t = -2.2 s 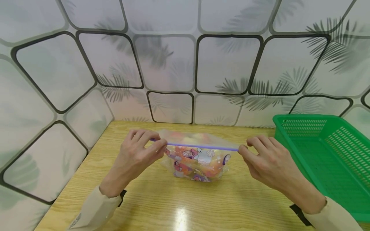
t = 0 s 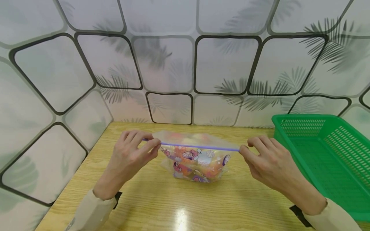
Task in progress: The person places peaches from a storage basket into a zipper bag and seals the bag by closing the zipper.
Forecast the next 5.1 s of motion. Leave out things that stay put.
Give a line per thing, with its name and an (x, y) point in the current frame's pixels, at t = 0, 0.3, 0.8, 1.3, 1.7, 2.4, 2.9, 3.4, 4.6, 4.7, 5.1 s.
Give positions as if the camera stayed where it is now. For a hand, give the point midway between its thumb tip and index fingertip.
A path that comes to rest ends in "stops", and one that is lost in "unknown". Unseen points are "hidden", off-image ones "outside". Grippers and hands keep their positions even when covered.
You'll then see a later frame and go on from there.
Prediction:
printed zipper bag of peaches: (198, 158) (198, 158) (198, 158) (197, 158) (197, 158) (197, 158) (197, 158) (197, 158) (197, 156) (199, 156) (204, 154)
left hand: (158, 143) (157, 143) (155, 143) (153, 142) (152, 142) (151, 142) (150, 142) (149, 141) (155, 132) (158, 134) (179, 150)
right hand: (244, 151) (244, 151) (245, 152) (245, 151) (245, 152) (244, 152) (244, 152) (245, 152) (245, 146) (245, 144) (248, 139)

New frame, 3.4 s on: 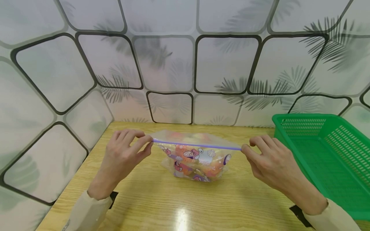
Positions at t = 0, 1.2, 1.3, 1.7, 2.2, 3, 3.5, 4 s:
printed zipper bag of peaches: (198, 157) (198, 155) (200, 155) (205, 153) (210, 154) (212, 154) (216, 148) hidden
left hand: (150, 140) (155, 132) (159, 133) (179, 149) (193, 160) (223, 166) (232, 156) unknown
right hand: (246, 151) (245, 145) (246, 143) (248, 138) (252, 133) (250, 133) (251, 138) unknown

